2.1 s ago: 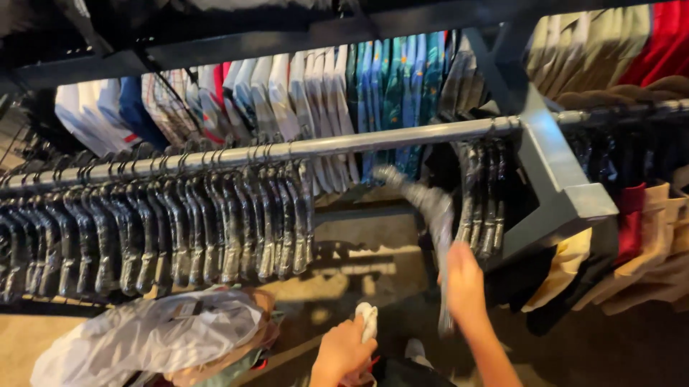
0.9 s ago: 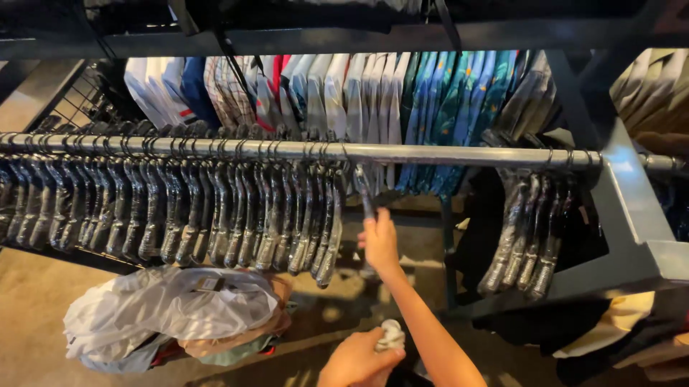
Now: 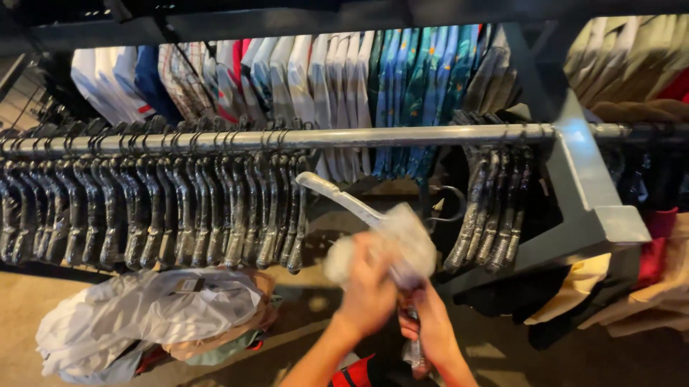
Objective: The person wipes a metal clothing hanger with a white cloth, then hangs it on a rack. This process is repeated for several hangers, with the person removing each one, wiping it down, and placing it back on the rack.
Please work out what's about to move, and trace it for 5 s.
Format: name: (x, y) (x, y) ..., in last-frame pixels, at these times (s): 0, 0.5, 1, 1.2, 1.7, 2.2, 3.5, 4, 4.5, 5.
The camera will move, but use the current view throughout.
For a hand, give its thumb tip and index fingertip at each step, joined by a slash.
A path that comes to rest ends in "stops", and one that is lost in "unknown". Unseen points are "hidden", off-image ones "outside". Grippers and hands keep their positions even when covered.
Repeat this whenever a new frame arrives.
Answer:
white cloth: (396, 245) (310, 201) (343, 223) (391, 255) (426, 341) (377, 247) (355, 302) (347, 305) (335, 259) (410, 259)
plastic-wrapped dark hanger: (401, 236) (410, 238) (403, 232) (401, 224) (453, 205) (411, 234) (462, 171) stops
plastic-wrapped dark hanger: (303, 193) (303, 193) (303, 193) (303, 193) (303, 193) (303, 193) (303, 193) (320, 182) (400, 223) (444, 265)
left hand: (387, 275)/(401, 249) (285, 194)/(292, 179) (332, 219)/(330, 205) (394, 278)/(393, 250) (414, 359)/(422, 336) (376, 253)/(376, 247) (352, 303)/(354, 290) (346, 309)/(347, 295) (335, 276)/(331, 259) (391, 267)/(405, 239)
right hand: (417, 294)/(403, 284) (427, 292)/(406, 280) (420, 282)/(398, 278) (420, 287)/(403, 290) (450, 260)/(429, 255) (419, 287)/(405, 294) (422, 200)/(440, 205) (327, 206)/(334, 206) (415, 272)/(401, 276) (451, 316)/(431, 317)

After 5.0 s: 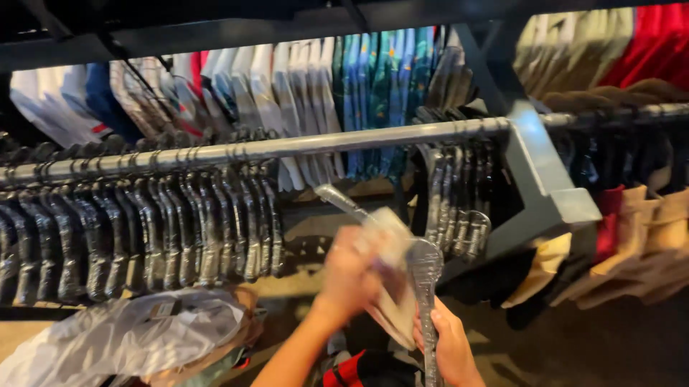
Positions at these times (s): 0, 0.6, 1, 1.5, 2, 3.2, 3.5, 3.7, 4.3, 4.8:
white cloth: (390, 258) (410, 273) (365, 261) (432, 309) (411, 306) (337, 308) (322, 309) (316, 315) (312, 310) (326, 214)
plastic-wrapped dark hanger: (423, 261) (425, 265) (434, 269) (471, 245) (464, 253) (433, 174) (420, 172) stops
plastic-wrapped dark hanger: (272, 196) (272, 196) (272, 196) (272, 196) (272, 196) (272, 196) (272, 196) (284, 194) (314, 191) (384, 243)
left hand: (371, 267)/(383, 239) (390, 266)/(391, 244) (390, 282)/(383, 262) (415, 345)/(435, 323) (398, 335)/(405, 315) (336, 324)/(335, 312) (320, 325)/(319, 311) (319, 328)/(313, 317) (313, 314)/(304, 303) (334, 239)/(332, 222)
right hand: (434, 310)/(415, 313) (436, 308)/(418, 314) (441, 311)/(419, 314) (462, 297)/(441, 286) (449, 293)/(432, 290) (444, 205)/(448, 211) (356, 221)/(364, 208) (293, 225)/(307, 216) (346, 233)/(344, 230) (415, 300)/(400, 298)

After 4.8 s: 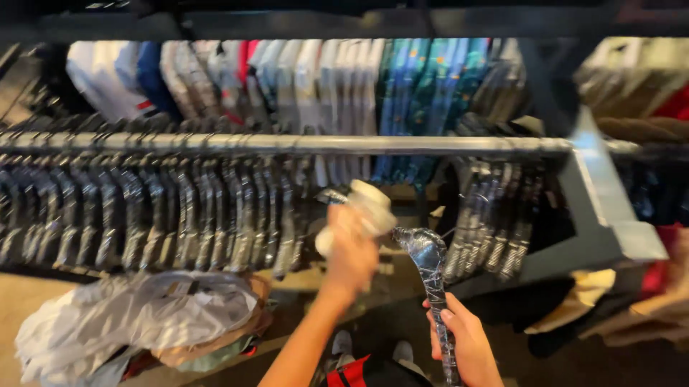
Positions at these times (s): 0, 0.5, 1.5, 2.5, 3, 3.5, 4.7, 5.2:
white cloth: (364, 213) (366, 225) (373, 220) (367, 333) hidden hidden (356, 327) (347, 347)
plastic-wrapped dark hanger: (425, 249) (457, 276) (433, 263) (423, 227) (446, 184) (460, 185) stops
plastic-wrapped dark hanger: (305, 188) (305, 188) (305, 188) (305, 188) (305, 188) (305, 188) (305, 188) (331, 180)
left hand: (368, 238)/(370, 222) (381, 251)/(383, 237) (358, 227)/(370, 211) outside/(367, 377) unknown
right hand: (443, 310)/(426, 306) (465, 335)/(445, 328) (435, 320)/(413, 321) (438, 276)/(444, 276) (447, 210)/(459, 202) (463, 215)/(474, 205) (389, 230)/(400, 206) (335, 206)/(342, 191)

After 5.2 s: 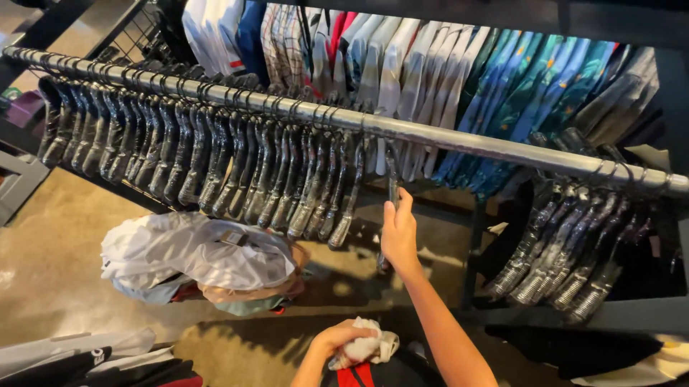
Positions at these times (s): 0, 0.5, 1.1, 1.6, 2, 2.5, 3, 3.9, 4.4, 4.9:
white cloth: (366, 344) (387, 218) (465, 251) (405, 199) (459, 249) (456, 358) (403, 357) (348, 333) (370, 337) (365, 327)
plastic-wrapped dark hanger: (393, 177) (449, 258) (485, 294) (524, 291) (529, 286) (595, 288) (514, 254) (512, 224) (499, 210) (504, 203)
left hand: (372, 334)/(373, 336) (394, 237)/(384, 221) (462, 255)/(451, 249) (382, 188)/(396, 177) (441, 229)/(462, 224) (465, 329)/(479, 331) (406, 330)/(416, 336) (357, 318)/(362, 320) (378, 322)/(379, 325) (370, 302)/(375, 311)
right hand: (389, 204)/(398, 191) (450, 317)/(441, 294) (478, 353)/(470, 331) (503, 350)/(483, 321) (495, 333)/(480, 319) (531, 331)/(516, 311) (485, 305)/(480, 296) (509, 270)/(519, 278) (478, 235)/(486, 254) (396, 222)/(418, 216)

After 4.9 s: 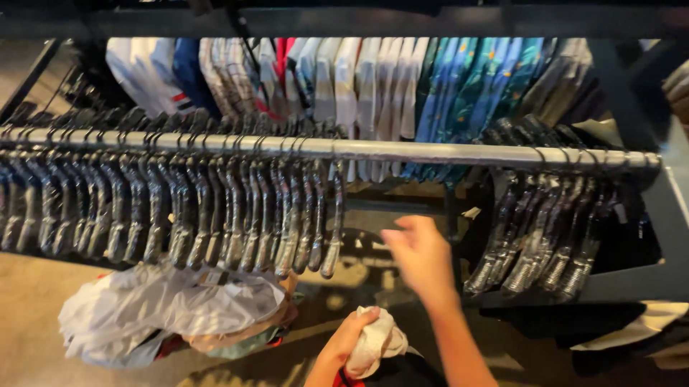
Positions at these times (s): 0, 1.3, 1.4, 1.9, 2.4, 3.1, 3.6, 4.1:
white cloth: (376, 340) (451, 270) (389, 202) (455, 258) (452, 274) (400, 290) hidden hidden
plastic-wrapped dark hanger: (339, 191) (458, 255) (462, 259) (471, 259) (478, 254) (442, 280) (460, 281) (476, 283)
left hand: (375, 313)/(381, 320) (442, 275)/(436, 246) (398, 220)/(388, 202) (445, 273)/(442, 249) (433, 256)/(441, 247) (376, 258)/(397, 258) unknown
right hand: (390, 232)/(408, 220) (473, 304)/(447, 301) (484, 314)/(454, 302) (475, 317)/(455, 311) (474, 312)/(460, 310) (458, 371)/(446, 361) unknown

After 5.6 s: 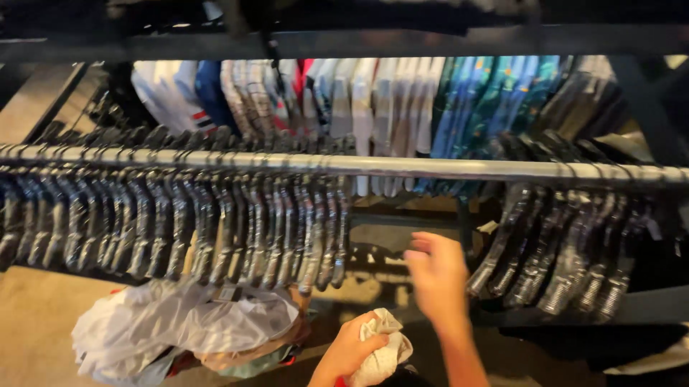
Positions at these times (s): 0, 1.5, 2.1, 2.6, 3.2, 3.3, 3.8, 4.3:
white cloth: (380, 346) (371, 262) (335, 245) (382, 302) (415, 306) (416, 313) (408, 340) (434, 339)
plastic-wrapped dark hanger: (343, 204) (451, 299) (457, 297) (440, 290) (472, 274) (471, 268) (441, 275) (442, 269)
left hand: (385, 340)/(391, 326) (363, 256)/(375, 251) (361, 260)/(341, 252) (390, 313)/(387, 293) (396, 292)/(414, 285) (406, 306)/(416, 292) (413, 368)/(410, 332) (436, 386)/(435, 339)
right hand: (414, 253)/(424, 234) (442, 355)/(418, 349) (430, 350)/(406, 341) (406, 335)/(395, 342) (431, 327)/(424, 338) (437, 320)/(437, 332) (427, 320)/(436, 314) (462, 311)/(482, 294)

